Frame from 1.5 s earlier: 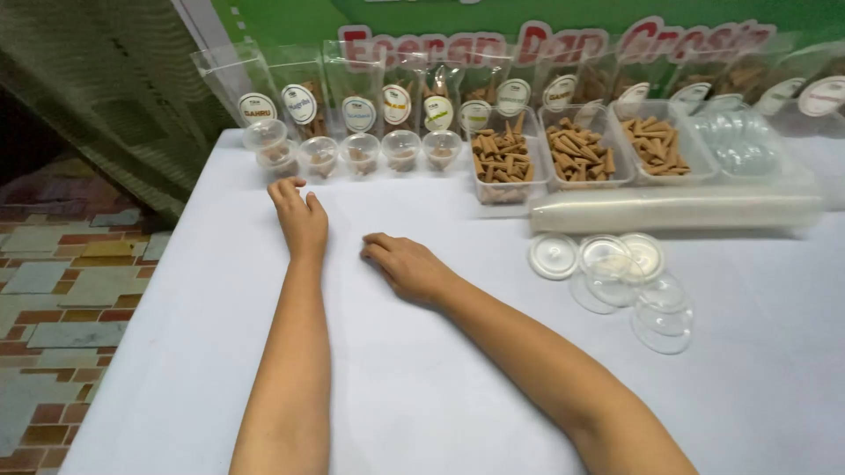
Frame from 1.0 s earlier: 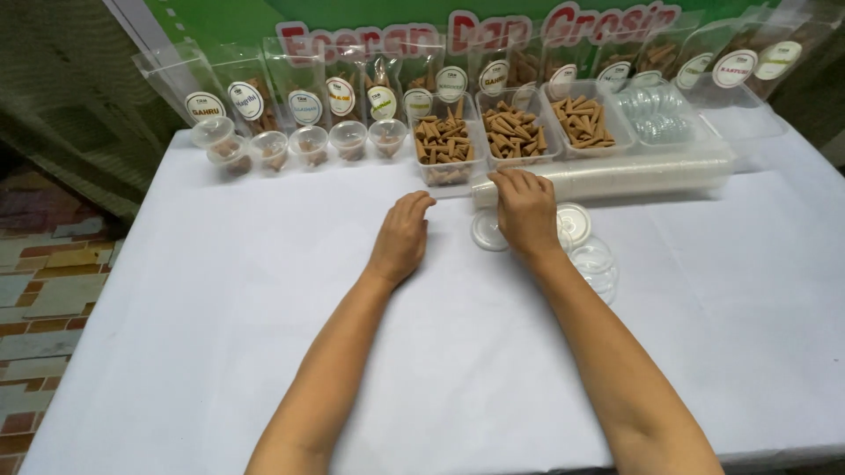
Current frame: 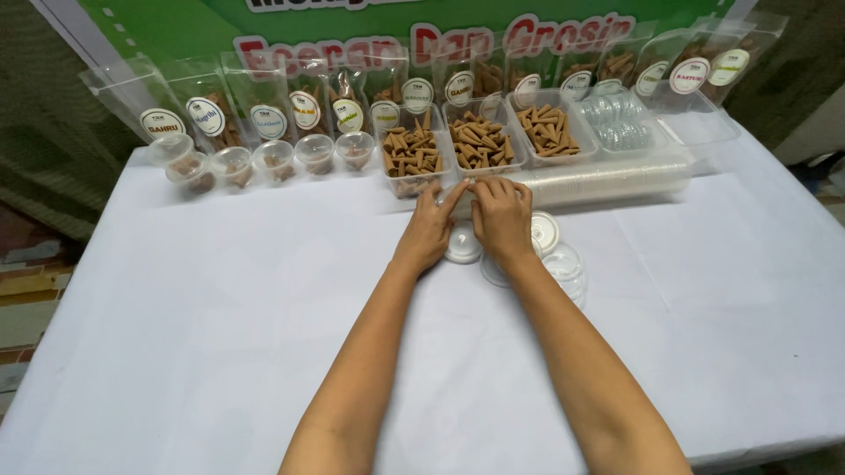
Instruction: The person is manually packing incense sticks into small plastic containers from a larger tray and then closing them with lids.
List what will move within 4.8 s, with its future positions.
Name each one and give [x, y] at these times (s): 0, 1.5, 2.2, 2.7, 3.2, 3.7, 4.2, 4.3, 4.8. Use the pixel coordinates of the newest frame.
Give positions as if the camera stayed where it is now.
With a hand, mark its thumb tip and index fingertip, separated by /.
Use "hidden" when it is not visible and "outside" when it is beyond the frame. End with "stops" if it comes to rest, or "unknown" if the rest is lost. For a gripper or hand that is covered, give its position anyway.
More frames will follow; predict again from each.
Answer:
small clear plastic cup: [457, 202] [401, 207] [397, 205] [401, 211] [400, 212] [397, 207] [399, 209] stops
brown incense cone: hidden hidden [408, 152] [399, 204] [396, 207] [392, 207] [397, 215] [398, 215] hidden
brown incense cone: hidden hidden hidden hidden hidden hidden [417, 157] [426, 151] [396, 195]
left hand: [453, 218]/[466, 181] [416, 224]/[387, 199] [414, 220]/[381, 192] [421, 224]/[388, 189] [424, 224]/[393, 188] [415, 222]/[382, 189] [415, 226]/[383, 188] [415, 227]/[383, 188] [420, 230]/[389, 192]
right hand: [475, 202]/[469, 189] [424, 153]/[419, 155] [410, 164]/[409, 154] [404, 204]/[402, 199] [401, 209]/[400, 204] [396, 160]/[410, 177] [412, 159]/[408, 158] [413, 156]/[414, 153] [394, 196]/[388, 189]

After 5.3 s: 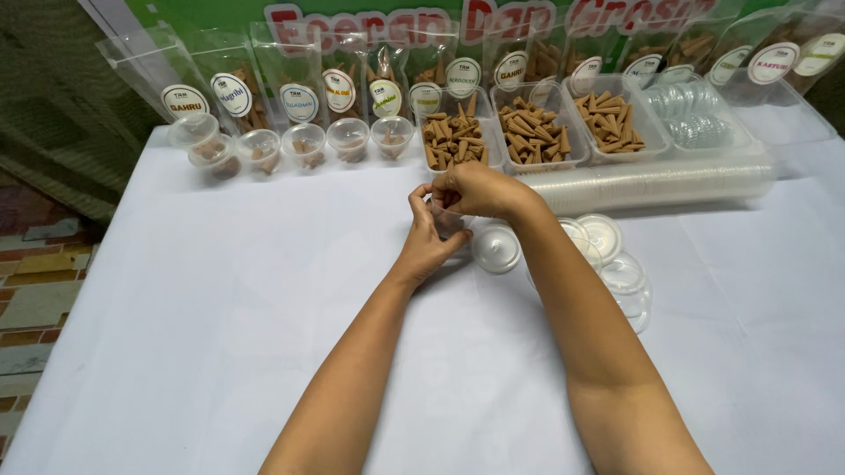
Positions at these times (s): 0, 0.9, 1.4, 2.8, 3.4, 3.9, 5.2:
small clear plastic cup: [448, 220] [440, 209] [439, 209] [441, 210] [439, 200] [438, 207] [446, 209]
brown incense cone: hidden hidden hidden hidden [442, 178] [434, 197] [445, 208]
left hand: [472, 235]/[441, 190] [460, 225]/[423, 187] [459, 224]/[425, 187] [458, 225]/[428, 187] [456, 221]/[424, 176] [457, 222]/[427, 176] [458, 229]/[436, 186]
right hand: [443, 220]/[439, 211] [445, 142]/[447, 157] [426, 147]/[436, 167] [430, 146]/[440, 166] [441, 178]/[434, 164] [438, 201]/[428, 196] [438, 151]/[445, 169]

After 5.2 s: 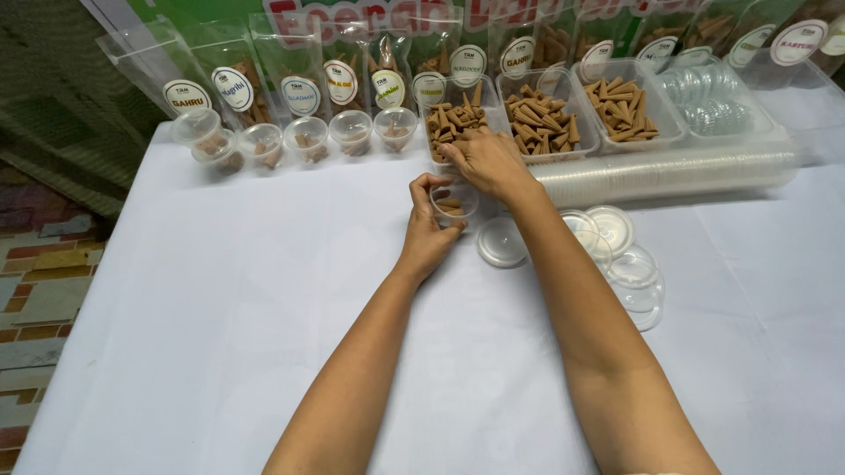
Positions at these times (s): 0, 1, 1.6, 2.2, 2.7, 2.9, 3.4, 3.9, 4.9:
small clear plastic cup: [453, 203] [443, 199] [438, 202] [444, 202] [436, 219] [438, 238] [451, 252] [474, 263] [455, 250]
round clear plastic lid: [503, 241] [503, 241] [503, 241] [503, 241] [503, 241] [503, 253] [512, 240] [483, 267] [458, 253]
brown incense cone: hidden [436, 183] [436, 194] [441, 197] [433, 213] [435, 238] [448, 251] hidden hidden
left hand: [466, 223]/[442, 180] [464, 216]/[428, 179] [467, 211]/[429, 178] [463, 215]/[428, 178] [458, 230]/[418, 197] [460, 258]/[421, 223] [468, 276]/[436, 232] [493, 284]/[463, 241] [456, 244]/[434, 228]
right hand: [444, 143]/[452, 161] [438, 176]/[442, 171] [447, 191]/[438, 181] [455, 179]/[451, 171] [480, 259]/[491, 231] [487, 258]/[491, 222] [514, 221]/[497, 219] [489, 239]/[481, 229] [472, 242]/[463, 221]

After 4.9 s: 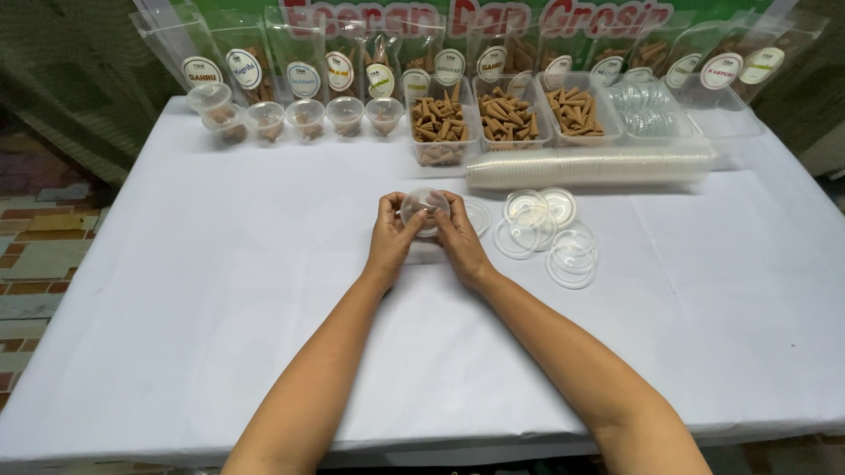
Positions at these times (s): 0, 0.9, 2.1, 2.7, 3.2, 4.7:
left hand: [425, 211]/[408, 199] [419, 203]/[409, 195] [423, 207]/[417, 202] [414, 202]/[417, 203] [412, 203]/[416, 205] [406, 201]/[410, 202]

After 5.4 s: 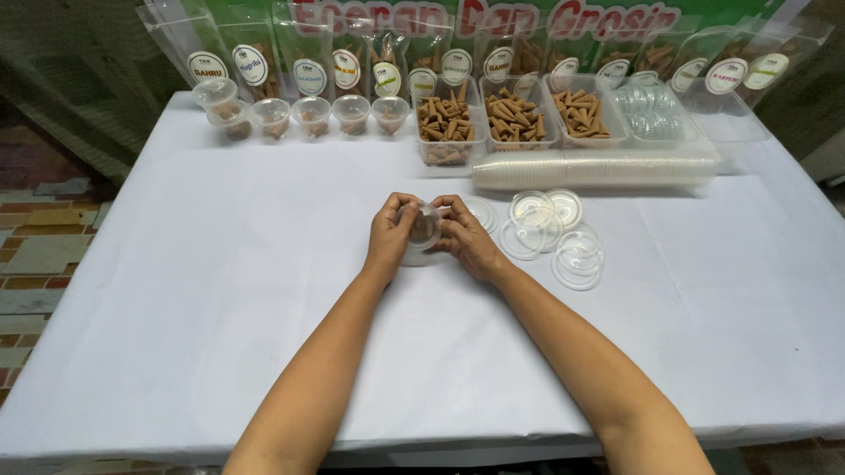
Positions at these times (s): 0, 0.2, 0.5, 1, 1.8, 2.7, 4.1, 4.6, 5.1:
small clear plastic cup: [421, 227] [425, 219] [419, 229] [421, 225] [427, 219] [428, 222] [432, 214] stops
round clear plastic lid: [421, 223] [425, 215] [419, 225] [421, 221] [427, 215] [428, 218] [432, 210] stops
left hand: [415, 204]/[420, 205] [413, 204]/[405, 197] [416, 202]/[421, 205] [416, 202]/[419, 202] [414, 204]/[413, 204] [417, 201]/[415, 197] stops
right hand: [437, 221]/[431, 204] [442, 213]/[438, 196] [435, 221]/[430, 205] [438, 218]/[434, 201] [443, 211]/[438, 197] [444, 210]/[440, 197] [447, 204]/[443, 192] stops

